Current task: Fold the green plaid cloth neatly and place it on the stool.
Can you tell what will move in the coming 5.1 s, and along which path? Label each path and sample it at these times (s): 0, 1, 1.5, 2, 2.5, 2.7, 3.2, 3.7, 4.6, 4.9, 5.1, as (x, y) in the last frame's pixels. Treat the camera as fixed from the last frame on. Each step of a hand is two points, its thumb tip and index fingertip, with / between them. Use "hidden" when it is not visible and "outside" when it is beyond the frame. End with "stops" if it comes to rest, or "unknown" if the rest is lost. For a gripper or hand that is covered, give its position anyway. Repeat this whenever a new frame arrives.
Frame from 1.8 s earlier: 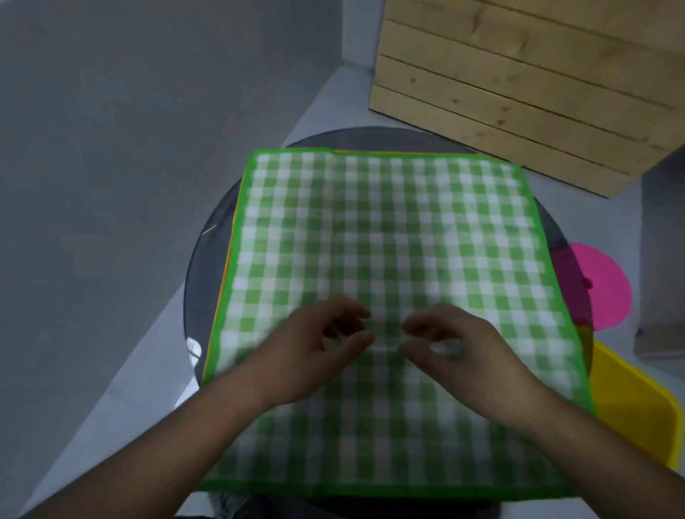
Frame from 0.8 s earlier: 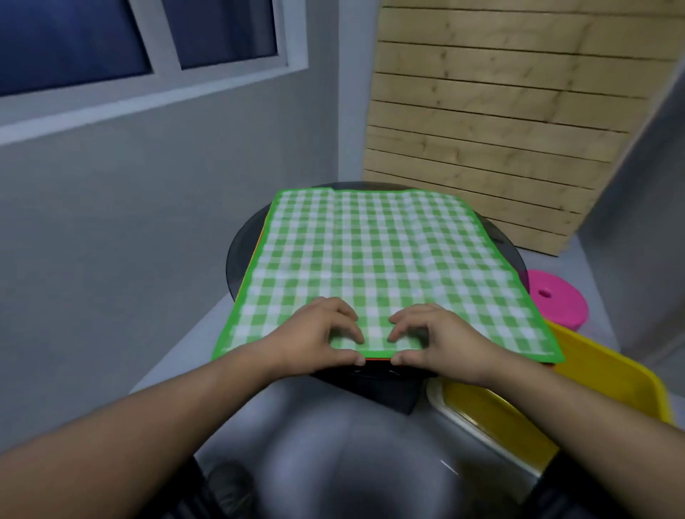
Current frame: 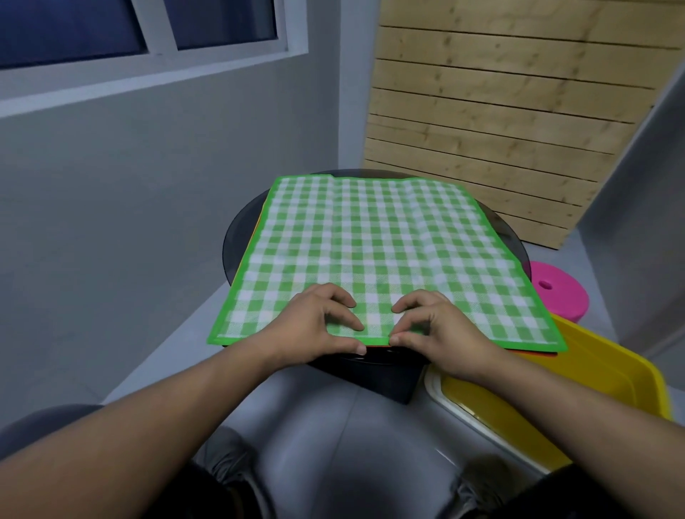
green plaid cloth: (375, 244) (381, 229) (381, 230) (382, 248) (379, 249) (379, 247) (377, 243) (372, 253) (383, 233) (393, 225) (386, 227)
left hand: (368, 350)/(366, 328) (365, 261)/(362, 266) (354, 188)/(346, 193) (355, 205)/(347, 214) (352, 206)/(350, 209) (352, 203)/(350, 205) (375, 225)/(368, 216) (374, 226)/(367, 215) (382, 220)/(370, 225) (402, 223)/(398, 209) (388, 242)/(384, 206)
right hand: (389, 341)/(390, 343) (407, 276)/(418, 275) (423, 189)/(433, 196) (415, 211)/(417, 217) (412, 213)/(419, 215) (410, 204)/(414, 205) (413, 184)/(413, 186) (402, 180)/(408, 180) (422, 172)/(424, 174) (431, 217)/(432, 216) (436, 245)/(437, 246)

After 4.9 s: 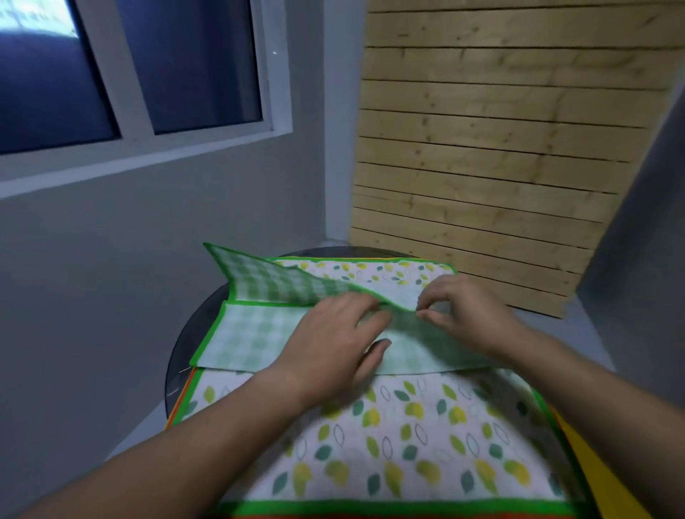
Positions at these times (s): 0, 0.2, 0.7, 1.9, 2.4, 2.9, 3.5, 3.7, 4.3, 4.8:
green plaid cloth: (375, 326) (368, 329) (366, 335) (361, 337) (361, 337) (361, 337) (358, 336) (358, 345) (341, 358) (341, 384)
left hand: (383, 337)/(378, 316) (367, 359)/(361, 310) (341, 377)/(337, 339) (281, 315)/(249, 292) (334, 339)/(328, 312) (350, 333)/(327, 306) (345, 319)/(335, 293) (332, 319)/(318, 314) (312, 345)/(280, 340) outside/(333, 518)
right hand: (418, 319)/(420, 317) (427, 354)/(429, 355) (427, 380)/(431, 387) (343, 350)/(342, 321) (360, 324)/(366, 299) (436, 318)/(451, 297) (383, 335)/(383, 318) (378, 332)/(381, 335) (365, 402)/(362, 382) outside/(369, 490)

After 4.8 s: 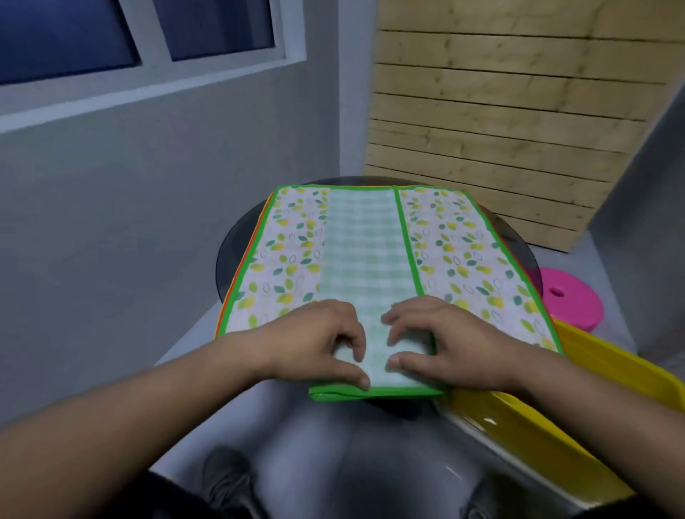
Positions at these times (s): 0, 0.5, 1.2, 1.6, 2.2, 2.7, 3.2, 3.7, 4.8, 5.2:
green plaid cloth: (367, 268) (367, 274) (365, 258) (368, 248) (372, 240) (370, 245) (369, 245) (368, 248) (374, 248) (369, 243)
left hand: (373, 386)/(361, 361) (367, 406)/(361, 385) (373, 356)/(372, 314) (363, 277)/(362, 264) (348, 231)/(332, 224) (336, 234)/(326, 223) (334, 236)/(336, 241) (344, 242)/(336, 245) (365, 263)/(355, 241) (357, 289)/(355, 276)
right hand: (388, 363)/(389, 344) (382, 420)/(391, 391) (385, 327)/(391, 328) (387, 260)/(389, 274) (394, 207)/(406, 199) (395, 233)/(402, 216) (389, 240)/(391, 221) (390, 245)/(390, 237) (395, 268)/(397, 242) (394, 293)/(393, 281)

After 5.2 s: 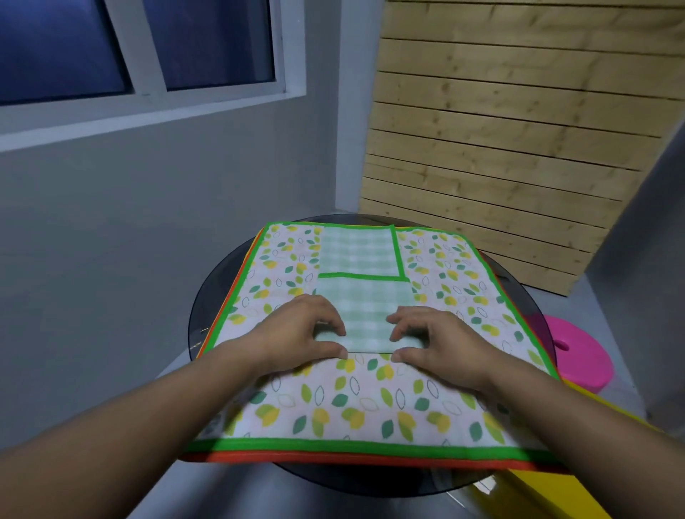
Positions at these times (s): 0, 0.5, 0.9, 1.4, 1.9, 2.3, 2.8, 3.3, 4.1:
green plaid cloth: (364, 297) (364, 294) (368, 288) (380, 313) (370, 309) (368, 319) stops
left hand: (349, 352)/(346, 334) (348, 354)/(347, 334) (345, 303)/(350, 307) (344, 320)/(339, 289) (335, 302)/(326, 311) (334, 308)/(325, 293) (335, 314)/(326, 297) (354, 324)/(341, 289) (351, 308)/(341, 288)
right hand: (391, 357)/(389, 342) (394, 333)/(389, 340) (407, 321)/(406, 308) (431, 307)/(420, 297) (412, 308)/(412, 287) (406, 314)/(408, 302) (405, 316)/(404, 303) (401, 318)/(398, 306) (373, 303)/(383, 276)

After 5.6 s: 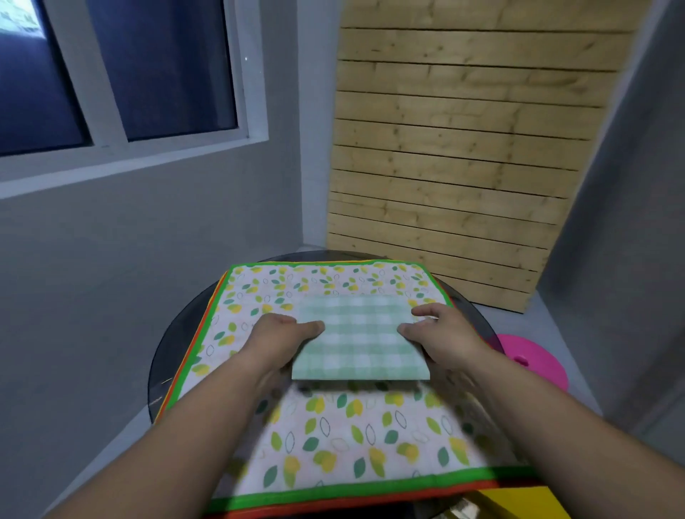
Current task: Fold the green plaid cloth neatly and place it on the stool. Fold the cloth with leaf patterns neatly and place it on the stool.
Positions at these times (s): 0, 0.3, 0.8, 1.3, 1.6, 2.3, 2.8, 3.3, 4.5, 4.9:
green plaid cloth: (359, 337) (469, 324) (588, 325) (544, 357) (533, 359) (551, 366) (545, 365) (539, 364) stops
leaf-patterned cloth: (337, 387) (337, 387) (337, 387) (337, 387) (337, 387) (337, 387) (337, 387) (343, 368) stops
left hand: (326, 325)/(309, 328) (429, 313)/(416, 311) (566, 309)/(554, 308) (541, 346)/(505, 335) (530, 351)/(492, 340) (553, 336)/(516, 329) (527, 329)/(511, 334) (325, 494)/(326, 461) (328, 493)/(328, 475) (323, 456)/(320, 462)
right hand: (397, 325)/(409, 313) (521, 325)/(521, 322) (629, 324)/(630, 324) (573, 358)/(574, 358) (557, 357)/(561, 361) (571, 357)/(575, 359) (552, 351)/(551, 355) (361, 492)/(363, 465) (359, 467)/(364, 472) (356, 460)/(365, 459)

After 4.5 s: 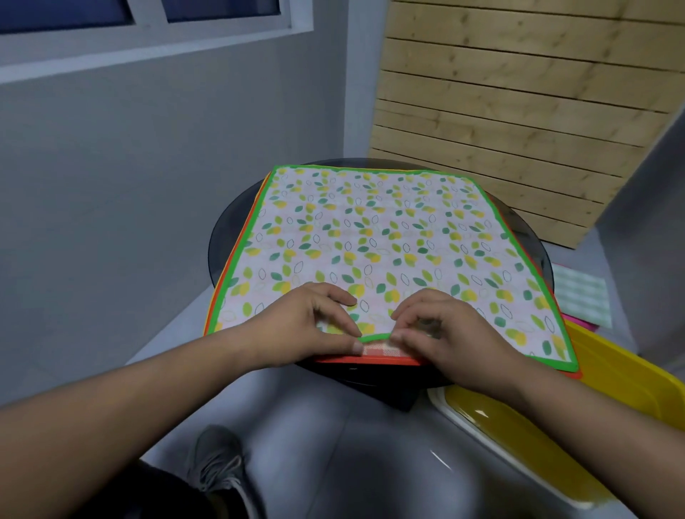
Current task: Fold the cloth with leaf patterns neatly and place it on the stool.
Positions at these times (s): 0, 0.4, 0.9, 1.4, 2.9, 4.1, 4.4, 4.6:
leaf-patterned cloth: (380, 246) (382, 247) (380, 232) (380, 243) (381, 265) (377, 268) (380, 278) (384, 287)
left hand: (363, 350)/(364, 337) (360, 321)/(358, 326) (369, 224)/(362, 229) (361, 170)/(341, 172) (353, 198)/(332, 203) (359, 278)/(352, 282) (375, 260)/(370, 243) (374, 266)/(368, 239)
right hand: (391, 336)/(396, 339) (390, 328)/(398, 328) (430, 235)/(435, 243) (435, 176)/(443, 190) (429, 210)/(428, 213) (401, 282)/(406, 288) (400, 252)/(402, 257) (409, 196)/(405, 200)

